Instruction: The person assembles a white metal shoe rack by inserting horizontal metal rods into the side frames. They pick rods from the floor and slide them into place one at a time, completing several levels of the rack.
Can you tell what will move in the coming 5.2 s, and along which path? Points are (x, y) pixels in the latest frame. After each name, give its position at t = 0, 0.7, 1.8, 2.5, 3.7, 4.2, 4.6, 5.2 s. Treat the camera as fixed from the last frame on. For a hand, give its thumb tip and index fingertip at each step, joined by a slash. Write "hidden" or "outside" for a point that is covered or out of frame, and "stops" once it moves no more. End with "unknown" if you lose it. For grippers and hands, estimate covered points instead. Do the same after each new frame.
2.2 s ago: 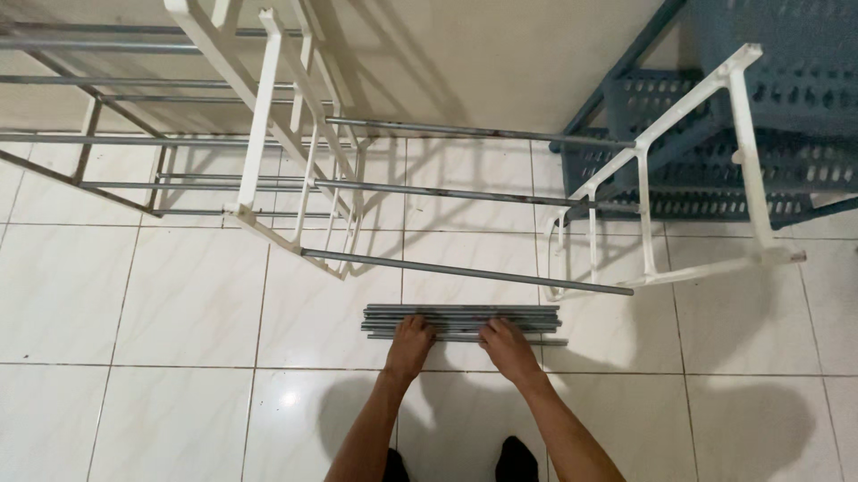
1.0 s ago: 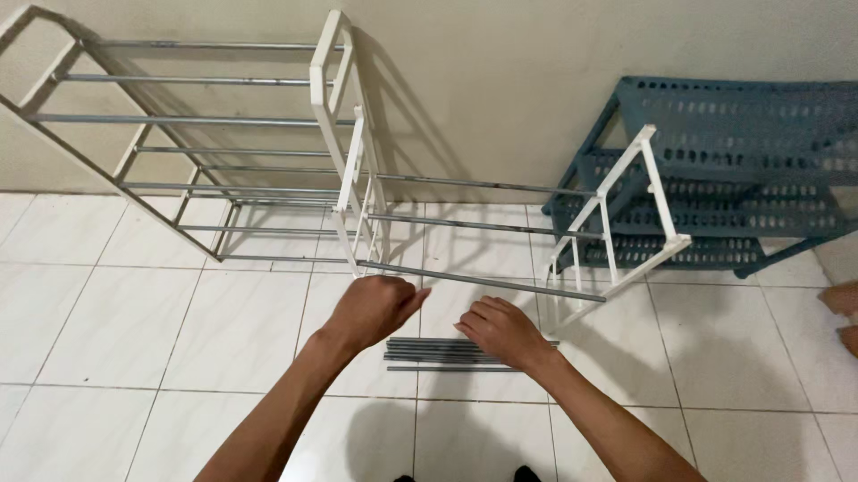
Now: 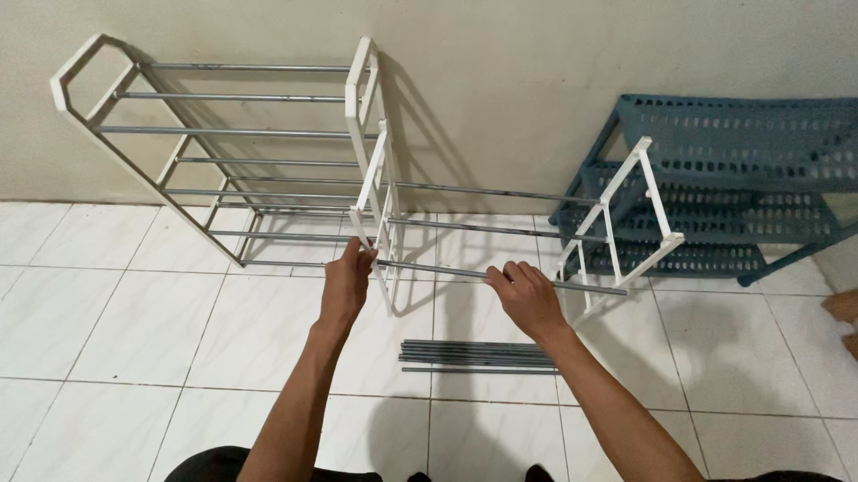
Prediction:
gray metal rod: (499, 277) (498, 286) (494, 298) (494, 293) (497, 288) (497, 295) (499, 289) (496, 287)
right hand: (490, 283)/(493, 278) (486, 292)/(490, 281) (474, 297)/(474, 299) (475, 293)/(476, 295) (474, 292)/(480, 282) (468, 290)/(475, 300) (474, 290)/(479, 282) (473, 292)/(476, 279)

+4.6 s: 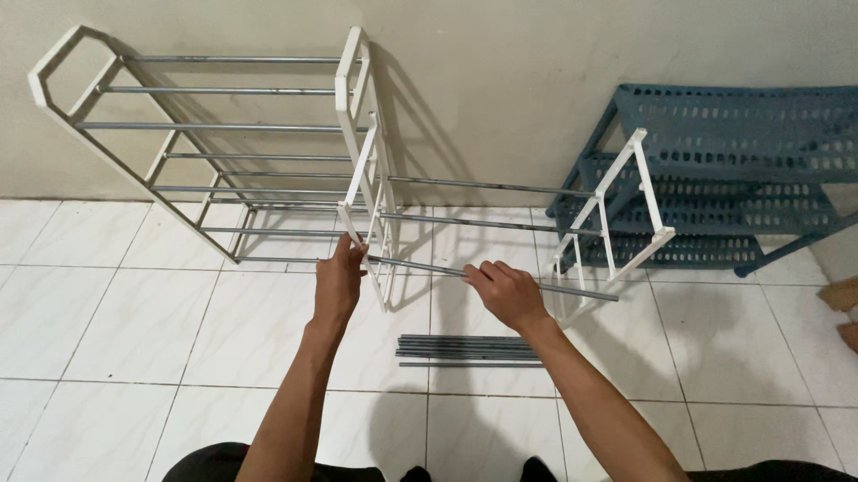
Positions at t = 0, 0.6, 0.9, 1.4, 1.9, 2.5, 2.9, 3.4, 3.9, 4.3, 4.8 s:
right hand: (467, 281)/(472, 272) (466, 282)/(469, 270) (465, 285)/(468, 281) (464, 283)/(473, 276) (457, 287)/(467, 303) (455, 282)/(462, 290) (459, 277)/(466, 272) (455, 280)/(466, 297) (457, 281)/(458, 284) (451, 287)/(459, 275) (453, 279)/(459, 298)

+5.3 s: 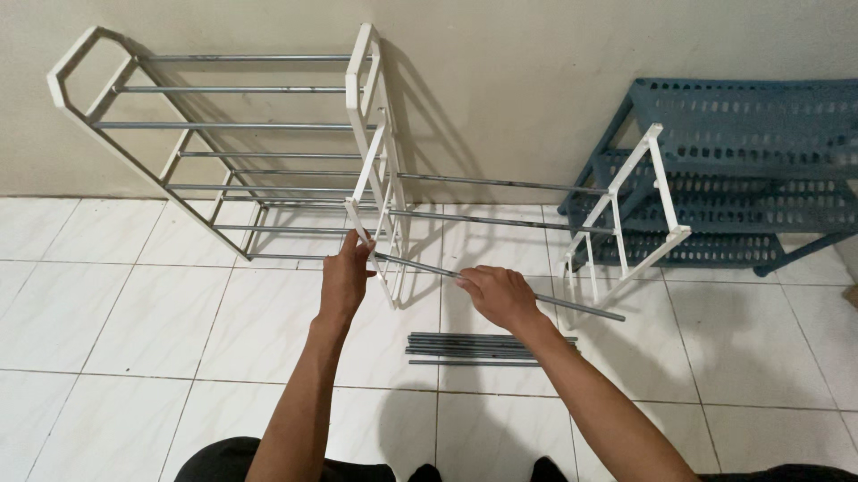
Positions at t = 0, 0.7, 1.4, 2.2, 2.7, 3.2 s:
right hand: (459, 280)/(462, 278) (460, 282)/(465, 282) (459, 280)/(459, 279) (451, 282)/(459, 295) (463, 277)/(468, 273) (459, 283)/(469, 278)

